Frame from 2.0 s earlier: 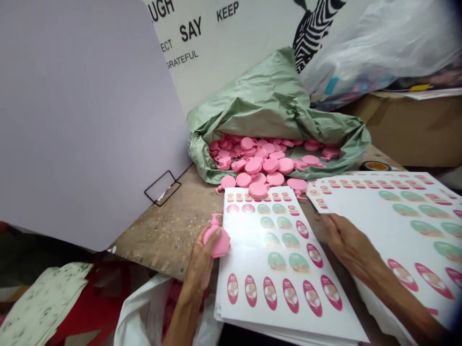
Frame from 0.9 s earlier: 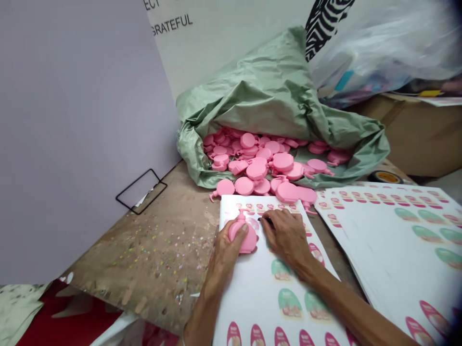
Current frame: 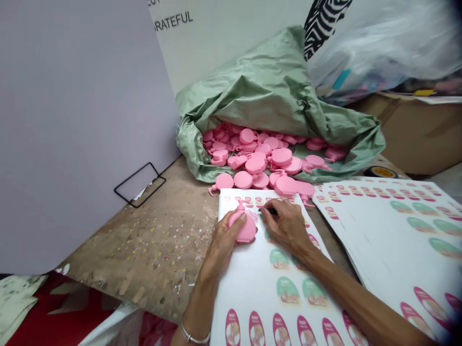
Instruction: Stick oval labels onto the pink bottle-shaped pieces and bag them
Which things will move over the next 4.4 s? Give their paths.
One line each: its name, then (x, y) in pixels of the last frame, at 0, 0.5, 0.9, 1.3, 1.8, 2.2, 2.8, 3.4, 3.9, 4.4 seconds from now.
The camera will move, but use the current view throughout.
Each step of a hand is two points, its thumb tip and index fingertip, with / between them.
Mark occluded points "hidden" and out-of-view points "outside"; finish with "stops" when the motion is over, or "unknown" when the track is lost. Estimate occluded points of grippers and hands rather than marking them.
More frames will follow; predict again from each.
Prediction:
pink bottle-shaped piece: (243, 226) (244, 229) (253, 241) (270, 264) (263, 261) (261, 265) (258, 266) (244, 262) (240, 253) (238, 268)
black pen-like tool: (269, 210) (264, 205) (299, 233) (315, 266) (306, 266) (304, 268) (298, 263) (283, 242) (257, 235) (262, 254)
pink oval label: (253, 216) (250, 213) (266, 236) (275, 266) (265, 265) (263, 269) (258, 266) (245, 261) (240, 255) (236, 267)
left hand: (247, 213)/(248, 211) (249, 217)/(249, 212) (239, 219)/(255, 217) (247, 235)/(270, 234) (241, 235)/(263, 231) (238, 237)/(261, 232) (237, 239)/(260, 234) (250, 253)/(253, 236) (221, 239)/(248, 234) unknown
right hand: (262, 210)/(264, 212) (252, 203)/(262, 208) (278, 232)/(271, 219) (287, 259)/(276, 248) (277, 259)/(270, 247) (275, 261)/(268, 248) (270, 257)/(264, 244) (264, 248)/(264, 223) (231, 258)/(237, 232) (239, 248)/(242, 259)

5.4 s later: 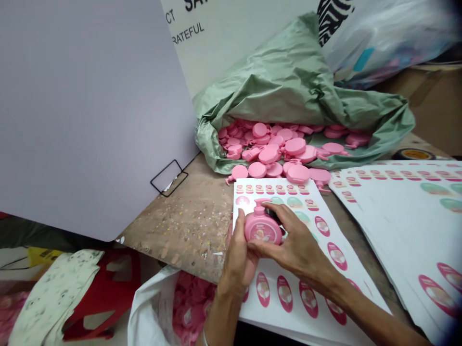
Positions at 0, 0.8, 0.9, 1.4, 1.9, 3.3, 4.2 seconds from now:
pink bottle-shaped piece: (262, 229) (259, 228) (256, 226) (211, 198) (216, 195) stops
pink bottle-shaped piece: (298, 173) (298, 173) (298, 173) (295, 171) (252, 193) (232, 201) (264, 220)
black pen-like tool: (274, 216) (307, 201) (311, 200) (302, 167) (274, 190) hidden (299, 215)
pink oval label: (263, 232) (259, 228) (256, 225) (210, 196) (216, 193) stops
pink oval label: (243, 202) (243, 202) (243, 202) (243, 202) hidden (236, 188) (264, 219)
left hand: (244, 209)/(260, 209) (241, 210)/(267, 215) (239, 207)/(266, 215) (228, 189)/(220, 185) (249, 190)/(255, 189) (234, 197)/(235, 194) (248, 206)/(263, 204)
right hand: (253, 234)/(259, 207) (281, 202)/(276, 206) (292, 195)/(290, 195) (290, 175)/(304, 167) (262, 202)/(264, 183) (240, 190)/(252, 192) (273, 213)/(268, 211)

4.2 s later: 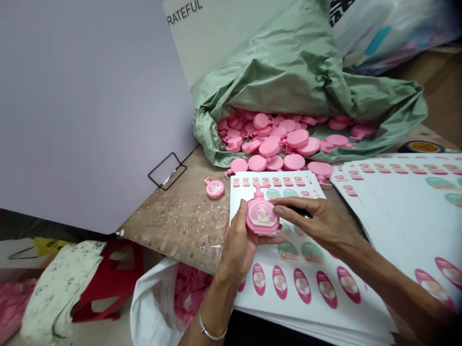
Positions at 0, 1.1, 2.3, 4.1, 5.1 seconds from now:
pink bottle-shaped piece: (262, 215) (261, 215) (215, 188) stops
pink bottle-shaped piece: (320, 169) (320, 169) hidden (255, 236) (247, 226)
black pen-like tool: (299, 210) (295, 208) hidden hidden (293, 242)
pink oval label: (262, 214) (261, 215) (215, 187) stops
left hand: (247, 201)/(262, 198) (247, 200)/(265, 201) (279, 200)/(269, 176) (272, 232)/(260, 216) (250, 215)/(250, 212)

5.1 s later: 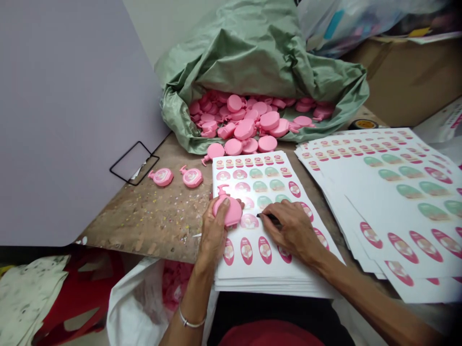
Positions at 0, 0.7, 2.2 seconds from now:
pink bottle-shaped piece: (227, 210) (240, 214) (243, 215)
black pen-like tool: (270, 218) (274, 207) (274, 209)
pink oval label: (249, 221) (242, 212) (244, 213)
left hand: (230, 199)/(229, 196) (220, 193)/(241, 192) (218, 192)/(245, 191)
right hand: (265, 214)/(266, 219) (256, 207)/(250, 201) (258, 208)/(253, 204)

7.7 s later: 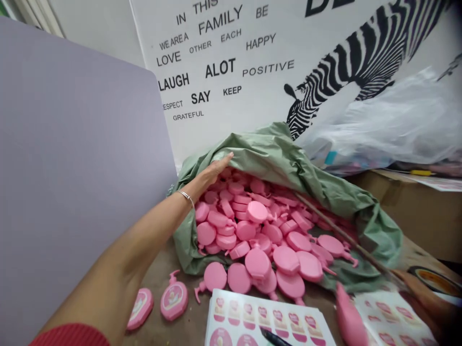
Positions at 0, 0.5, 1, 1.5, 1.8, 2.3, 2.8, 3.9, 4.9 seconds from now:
black pen-like tool: (276, 338) (276, 338) (276, 338) (276, 338) (276, 338) hidden hidden outside outside
long thin stick: hidden hidden (342, 240) (388, 285) stops
green sack of pink pieces: (274, 187) (276, 187) (270, 191) (279, 206) stops
left hand: (233, 153)/(230, 158) (220, 189)/(213, 196) (201, 196)/(203, 198) outside outside unknown

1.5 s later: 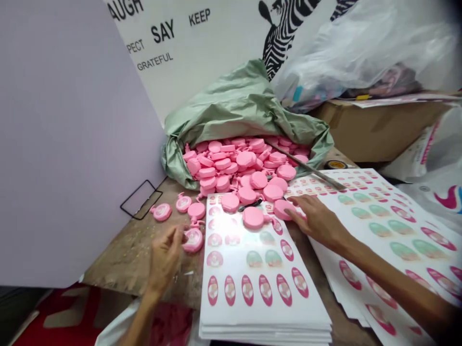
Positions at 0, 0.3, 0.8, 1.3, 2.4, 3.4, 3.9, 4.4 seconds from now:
pink bottle-shaped piece: (253, 217) (247, 222) (243, 254) (198, 258) (224, 248) stops
black pen-like tool: (253, 205) (253, 205) hidden hidden (250, 234) (255, 241) (253, 239) (251, 239)
pink oval label: (232, 238) (232, 238) (232, 238) (232, 238) (232, 238) (227, 249) stops
left hand: (184, 228)/(189, 230) (219, 245)/(225, 247) (252, 267)/(238, 253) (199, 249)/(200, 241) (223, 237)/(224, 234) (206, 233)/(227, 231) unknown
right hand: (284, 209)/(284, 199) (247, 235)/(246, 218) (249, 210)/(241, 208) (253, 221)/(253, 221) (240, 234)/(243, 234) (235, 243)/(231, 242) (233, 243)/(230, 240) (232, 241)/(229, 239)

